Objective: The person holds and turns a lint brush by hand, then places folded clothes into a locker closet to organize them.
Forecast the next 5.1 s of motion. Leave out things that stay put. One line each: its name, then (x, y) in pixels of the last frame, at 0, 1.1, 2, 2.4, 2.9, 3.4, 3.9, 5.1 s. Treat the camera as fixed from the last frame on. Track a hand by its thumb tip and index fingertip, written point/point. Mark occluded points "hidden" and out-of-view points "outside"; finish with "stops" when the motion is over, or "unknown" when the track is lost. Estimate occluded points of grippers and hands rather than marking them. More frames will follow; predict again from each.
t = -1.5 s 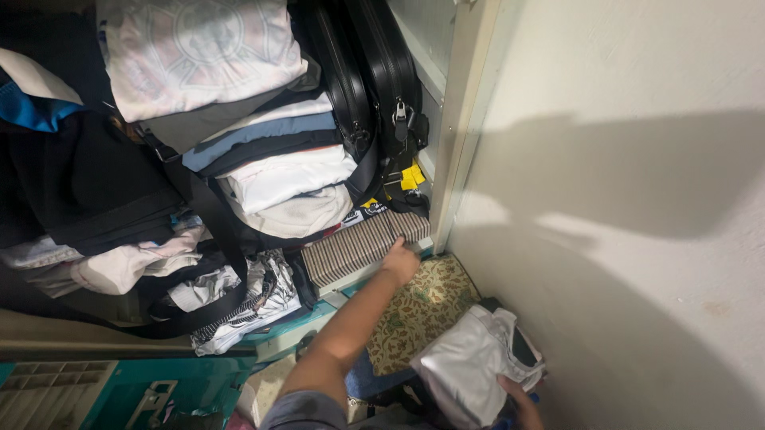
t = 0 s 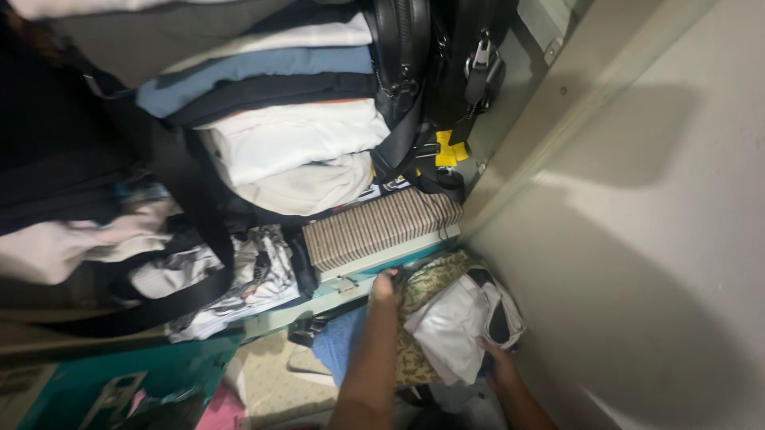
stack of folded white clothes: (466, 325) (467, 348) (456, 349) (454, 356) (457, 359) (470, 326) (488, 327) (516, 294)
teal plastic drawer: (404, 263) (412, 319) (412, 319) (412, 319) (412, 319) (412, 319) (421, 338) (417, 305)
left hand: (396, 268)/(398, 263) (398, 297)/(402, 287) (415, 182)/(421, 185) (360, 186)/(352, 185) (389, 232)/(383, 204) (431, 252)/(426, 218) (422, 275)/(421, 261) (420, 307)/(415, 289)
right hand: (479, 339)/(471, 329) (482, 363)/(469, 353) (472, 369)/(467, 353) (471, 374)/(464, 359) (474, 376)/(463, 363) (494, 345)/(482, 330) (498, 344)/(507, 334) (524, 323)/(551, 297)

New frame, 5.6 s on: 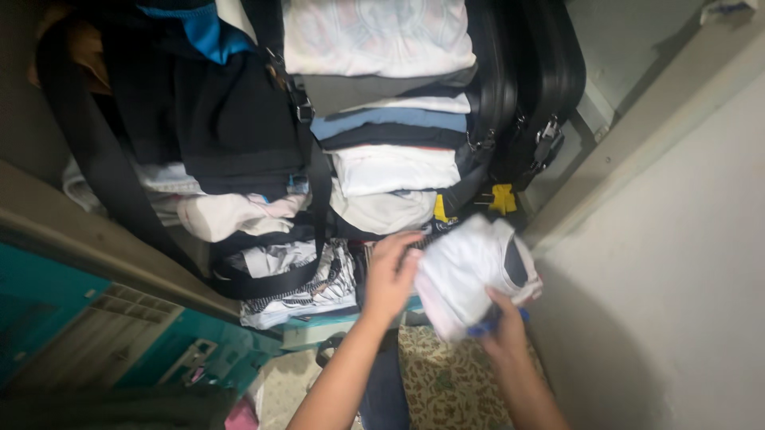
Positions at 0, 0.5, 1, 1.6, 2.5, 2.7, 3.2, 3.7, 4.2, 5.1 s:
stack of folded white clothes: (476, 275) (469, 219) (469, 215) (476, 210) hidden hidden hidden hidden hidden (468, 306)
folded pale blue patterned clothes: hidden hidden hidden hidden outside outside outside outside outside (401, 373)
left hand: (413, 258)/(415, 242) (481, 258)/(482, 220) (463, 266)/(475, 212) (476, 261)/(479, 208) outside outside outside outside outside (356, 374)/(338, 335)
right hand: (491, 293)/(487, 280) (497, 253)/(514, 239) (497, 231)/(478, 200) (487, 264)/(483, 203) outside outside outside outside outside (447, 338)/(437, 315)

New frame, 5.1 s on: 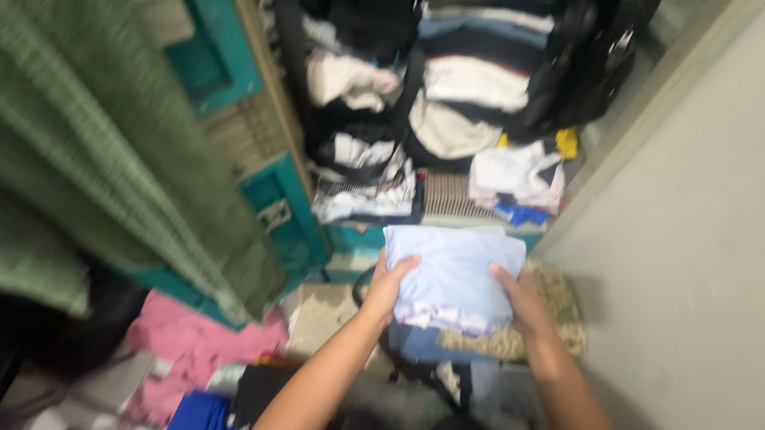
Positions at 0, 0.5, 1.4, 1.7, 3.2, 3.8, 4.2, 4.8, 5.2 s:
folded pale blue patterned clothes: (452, 275) (513, 186) (538, 168) (530, 167) hidden hidden hidden (503, 149) (535, 171)
folded royal blue garment: (201, 411) hidden hidden hidden outside (214, 424) (249, 391) (402, 252) (444, 178)
left hand: (416, 262)/(406, 242) (472, 177)/(472, 181) (531, 182)/(520, 167) (526, 181)/(520, 165) outside outside (260, 411)/(233, 393) (379, 262)/(366, 252) (446, 197)/(427, 188)
right hand: (496, 270)/(489, 260) (554, 177)/(566, 174) (539, 178)/(542, 165) (535, 177)/(540, 162) (375, 425)/(360, 405) (379, 410)/(368, 391) (380, 401)/(375, 360) (455, 253)/(453, 244) (490, 198)/(488, 170)

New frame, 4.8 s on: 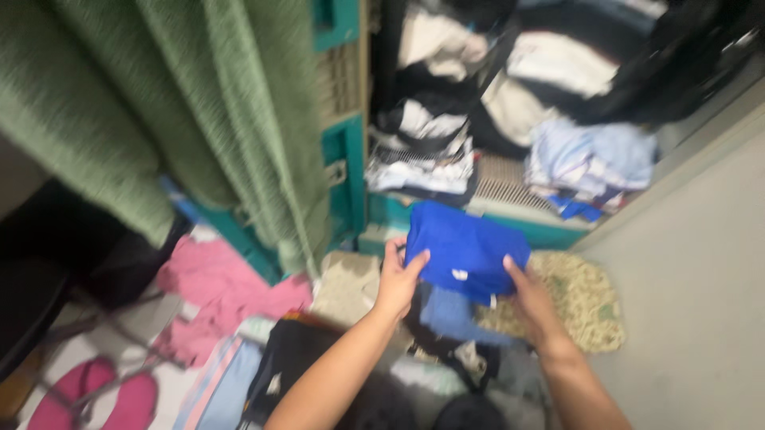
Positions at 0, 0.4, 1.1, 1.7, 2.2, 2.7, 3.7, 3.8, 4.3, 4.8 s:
folded pale blue patterned clothes: (591, 158) (621, 189) (627, 142) (627, 142) (627, 142) (636, 158) hidden hidden hidden hidden
folded royal blue garment: (466, 251) (525, 187) (523, 157) (522, 150) (527, 150) (531, 160) hidden hidden hidden hidden
light blue garment with pink stripes: (221, 382) (221, 382) (221, 382) (221, 382) (221, 382) (221, 382) (243, 374) (241, 373) (246, 361) (233, 356)
left hand: (428, 254)/(415, 241) (512, 198)/(492, 185) (511, 197)/(512, 151) (495, 174)/(516, 136) (508, 177)/(528, 149) (541, 209)/(560, 154) (232, 399)/(210, 415) (246, 396)/(209, 396) (239, 370)/(235, 359) (231, 372)/(213, 362)
right hand: (509, 260)/(506, 250) (557, 208)/(561, 177) (536, 189)/(527, 172) (505, 191)/(524, 147) (538, 195)/(532, 157) (605, 175)/(615, 154) (344, 413)/(312, 391) (339, 407)/(311, 389) (342, 399)/(318, 384) (323, 393)/(310, 371)

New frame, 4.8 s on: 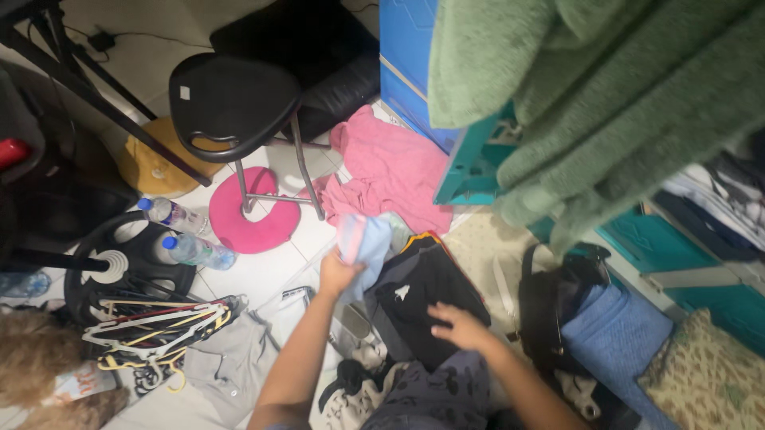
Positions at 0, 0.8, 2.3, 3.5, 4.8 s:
light blue garment with pink stripes: (363, 248) outside outside outside outside
left hand: (365, 266)/(352, 247) (676, 363)/(750, 293) (642, 263)/(681, 248) (609, 274)/(613, 229) (669, 333)/(644, 308)
right hand: (429, 332)/(424, 305) (760, 324)/outside outside outside outside

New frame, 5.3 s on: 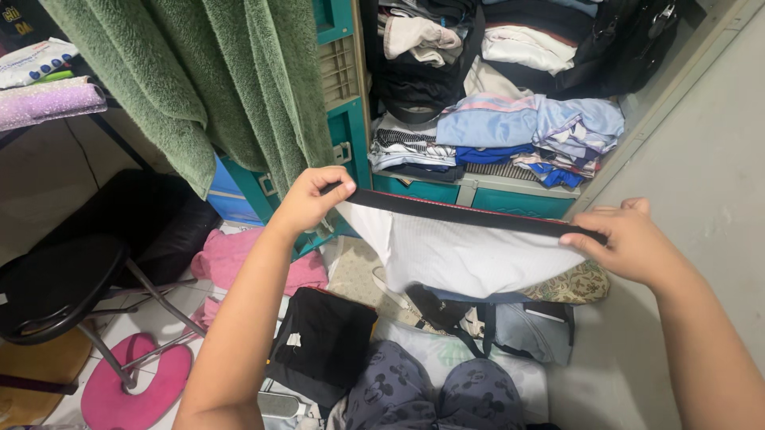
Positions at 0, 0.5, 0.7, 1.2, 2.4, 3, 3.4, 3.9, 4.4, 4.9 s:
white underwear with black waistband: (460, 245) (471, 275) (480, 275) (460, 239) (491, 198) (474, 208) (456, 231) (454, 167) (434, 205) (488, 239)
left hand: (352, 186)/(349, 195) (462, 273)/(469, 209) (434, 242)/(424, 227) (363, 187)/(357, 180) (424, 139)/(415, 137) (413, 144)/(405, 135) (418, 146)/(416, 148) (471, 191)/(455, 156) (407, 188)/(426, 176) (411, 196)/(412, 195)
right hand: (565, 243)/(572, 238) (495, 233)/(497, 237) (509, 253)/(507, 250) (563, 238)/(571, 225) (586, 214)/(588, 203) (567, 227)/(584, 217) (502, 228)/(489, 204) (451, 158)/(458, 125) (481, 222)/(511, 209) (501, 222)/(494, 226)

